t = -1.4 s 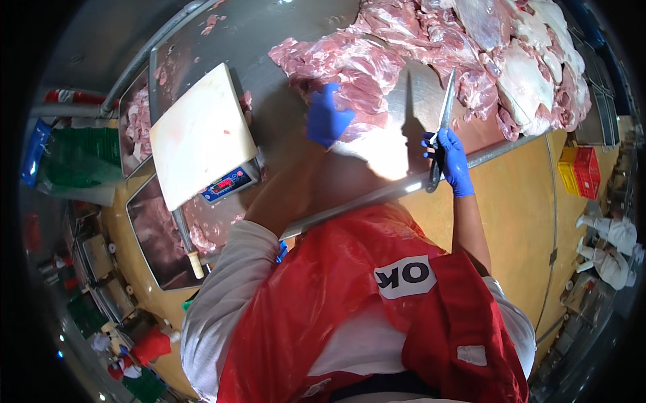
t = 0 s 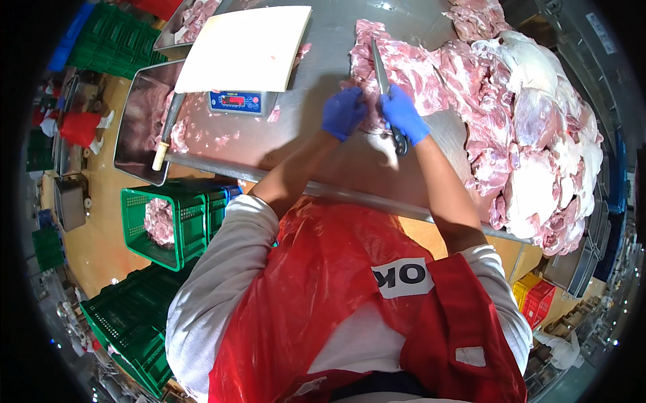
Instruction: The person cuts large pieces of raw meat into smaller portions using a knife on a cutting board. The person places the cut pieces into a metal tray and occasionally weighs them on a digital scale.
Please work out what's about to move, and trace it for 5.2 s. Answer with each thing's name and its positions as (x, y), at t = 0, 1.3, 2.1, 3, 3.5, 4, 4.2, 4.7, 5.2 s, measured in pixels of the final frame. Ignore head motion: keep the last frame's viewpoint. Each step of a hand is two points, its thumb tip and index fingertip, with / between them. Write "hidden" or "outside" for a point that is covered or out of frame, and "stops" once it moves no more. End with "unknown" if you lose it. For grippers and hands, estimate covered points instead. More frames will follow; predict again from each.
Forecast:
black-handled butcher knife: (386, 93) (382, 116) (399, 106) (386, 130) (416, 166) (384, 126) (412, 147) (449, 147) (430, 131)
large slab of raw meat: (399, 73) (397, 81) (401, 80) (398, 79) (399, 80) (395, 81) (401, 91) (398, 107) (401, 103)
ragged fatty flap of meat: hidden (366, 112) (374, 112) (358, 115) (360, 119) (355, 122) (381, 155) (400, 177) (365, 156)
left hand: (364, 104)/(362, 98) (346, 119)/(344, 108) (345, 118)/(340, 108) (327, 116)/(325, 109) (324, 122)/(321, 112) (308, 118)/(306, 114) (286, 130)/(285, 127) (386, 147)/(376, 134) (371, 122)/(367, 120)
right hand: (382, 96)/(385, 97) (390, 140)/(393, 134) (398, 118)/(406, 117) (387, 149)/(390, 142) (416, 177)/(418, 169) (384, 136)/(388, 132) (412, 162)/(414, 154) (458, 154)/(463, 153) (428, 134)/(426, 139)

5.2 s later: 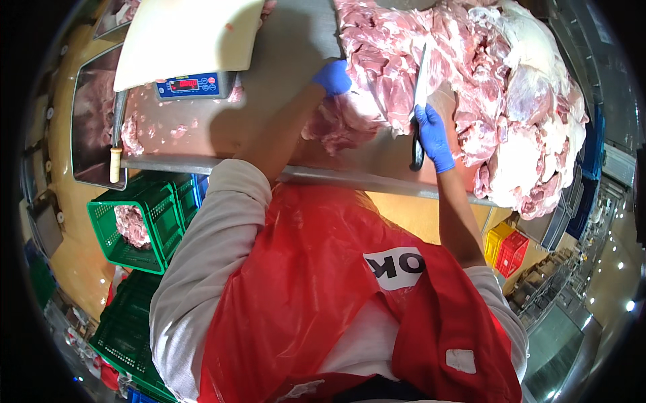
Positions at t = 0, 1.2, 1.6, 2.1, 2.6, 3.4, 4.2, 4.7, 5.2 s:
black-handled butcher knife: (420, 103) (406, 150) (365, 104) (363, 106) (347, 105) (384, 117) (296, 97) (320, 105) (332, 112)
large slab of raw meat: (384, 65) (363, 67) stops
ragged fatty flap of meat: (341, 121) (333, 116) (322, 121) (312, 157) (229, 171) (207, 233) (246, 134) (237, 134) (241, 130)
left hand: (349, 86)/(344, 83) (317, 110)/(317, 105) (301, 117)/(302, 110) (297, 172)/(302, 168) (203, 175)/(208, 162) (160, 288)/(158, 269) (200, 114)/(206, 114) (302, 116)/(285, 106) (310, 120)/(300, 114)
right hand: (419, 106)/(415, 110) (413, 160)/(410, 151) (374, 121)/(373, 113) (377, 128)/(374, 118) (367, 117)/(366, 113) (394, 122)/(387, 114) (316, 106)/(313, 98) (339, 122)/(339, 114) (346, 126)/(344, 116)

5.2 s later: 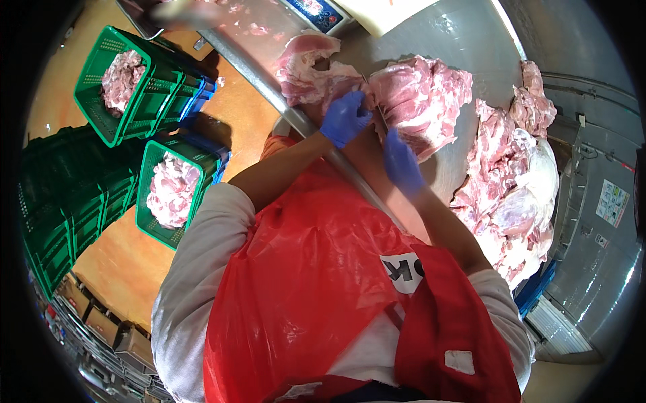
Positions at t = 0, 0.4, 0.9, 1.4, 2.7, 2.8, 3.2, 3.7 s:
black-handled butcher knife: (384, 121) (384, 137) (372, 130) (374, 112) (373, 135) (379, 131) (428, 146) (458, 112)
ragged fatty flap of meat: (318, 73) (316, 75) (317, 77) (317, 77) (313, 67) (312, 64) (137, 146) hidden
left hand: (368, 113)/(364, 102) (343, 107)/(339, 99) (358, 137)/(354, 123) (356, 132)/(353, 129) (311, 73)/(320, 60) (304, 68)/(312, 57) (137, 158)/(126, 136) (207, 132)/(204, 118)
right hand: (387, 139)/(389, 131) (394, 157)/(395, 150) (381, 148)/(381, 140) (382, 132)/(382, 126) (373, 154)/(378, 151) (376, 152)/(382, 146) (417, 153)/(415, 155) (453, 124)/(453, 123)

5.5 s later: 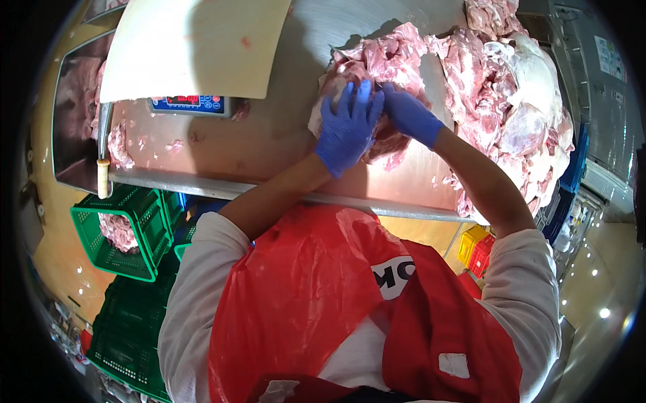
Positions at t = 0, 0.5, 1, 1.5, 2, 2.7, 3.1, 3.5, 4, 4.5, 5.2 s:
black-handled butcher knife: (382, 89) (379, 92) (392, 117) (426, 179) (424, 147) (387, 129) (400, 164) (400, 212) (377, 156) (381, 161) (372, 177)
large slab of raw meat: (376, 93) (375, 93) (379, 104) (382, 118) (371, 141) (374, 142) (386, 141) (335, 110) stops
thick round chunk of meat: hidden hidden hidden hidden hidden hidden (369, 181) (352, 184) (334, 172) (346, 166) (385, 226)
left hand: (370, 131)/(377, 95) (357, 131)/(376, 105) (352, 127)/(375, 104) (357, 101)/(361, 71) (355, 117)/(342, 120) (354, 146)/(343, 141) (373, 153)/(361, 142) (334, 164)/(334, 144) (309, 160)/(318, 143) (323, 156)/(328, 139) (362, 233)/(383, 215)
right hand: (389, 101)/(386, 97) (381, 104)/(385, 111) (388, 128)/(386, 128) (430, 184)/(433, 185) (416, 154)/(414, 155) (396, 145)/(397, 141) (405, 174)/(403, 167) (409, 222)/(409, 216) (384, 178)/(385, 172) (388, 175)/(388, 170) (378, 183)/(371, 178)

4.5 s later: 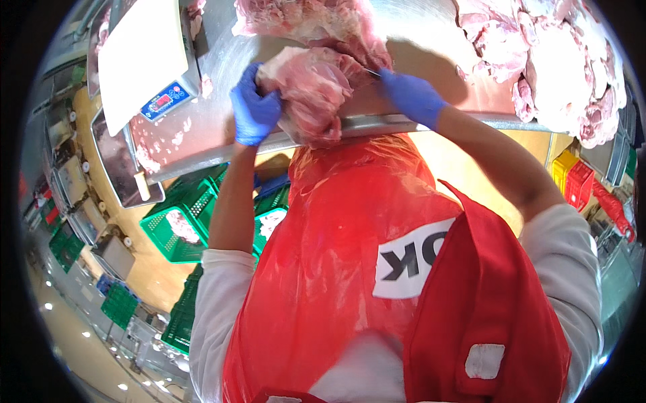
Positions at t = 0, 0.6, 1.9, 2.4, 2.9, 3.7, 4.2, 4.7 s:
black-handled butcher knife: (378, 75) (361, 93) (338, 52) (298, 43) (201, 38) (223, 65) (183, 64) (106, 72)
thick round chunk of meat: (308, 89) (333, 135) (103, 66) (127, 63) (119, 58) (95, 92) (95, 92) (106, 69)
left hand: (274, 89)/(271, 71) (297, 152)/(297, 117) (71, 75)/(68, 73) (127, 99)/(117, 91) (126, 88)/(111, 81) (73, 72)/(75, 67) (98, 100)/(88, 93) (119, 92)/(111, 89)
right hand: (394, 87)/(394, 82) (370, 97)/(363, 94) (330, 54)/(332, 60) (293, 47)/(295, 51) (202, 53)/(205, 55) (219, 75)/(224, 78) (182, 74)/(188, 75) (111, 83)/(116, 75)

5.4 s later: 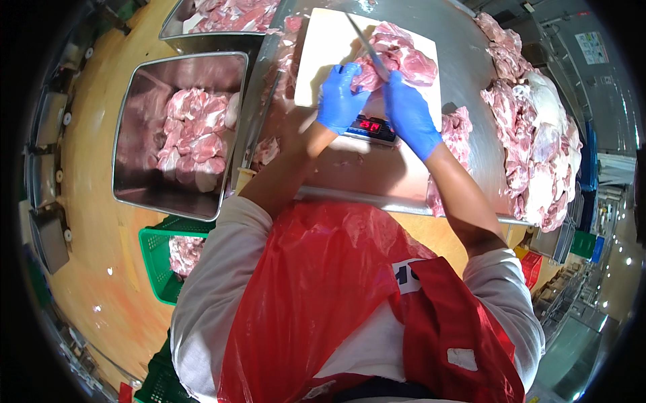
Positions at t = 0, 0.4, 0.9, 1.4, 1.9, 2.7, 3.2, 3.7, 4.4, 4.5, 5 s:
black-handled butcher knife: (383, 71) (427, 141) (368, 87) (450, 153) (480, 163) (455, 135) (398, 70) (420, 112) (366, 83) (349, 67) (430, 146)
thick round chunk of meat: (396, 58) (396, 61) (396, 61) (396, 61) (391, 68) (370, 49) (367, 49) (379, 49) (381, 44) stops
small pink meat trimming: (363, 77) (350, 86) (354, 93) hidden hidden hidden hidden hidden hidden hidden hidden
small red meat trimming: hidden hidden hidden hidden hidden hidden hidden hidden (351, 75) (348, 73) (295, 77)
left hand: (363, 88)/(357, 70) (347, 92)/(339, 82) (350, 98)/(347, 92) outside (425, 69)/(411, 42) (336, 46)/(332, 8) (347, 44)/(370, 13) (345, 84)/(346, 63) (339, 83)/(336, 73) (340, 83)/(337, 72) (296, 85)/(300, 76)
right hand: (388, 94)/(394, 87) (436, 154)/(438, 146) (383, 106)/(386, 98) (450, 171)/(454, 167) (474, 168)/(470, 173) (452, 140)/(449, 142) (396, 62)/(386, 66) (422, 125)/(424, 124) (378, 105)/(380, 98) (361, 89)/(365, 87) (441, 158)/(441, 148)

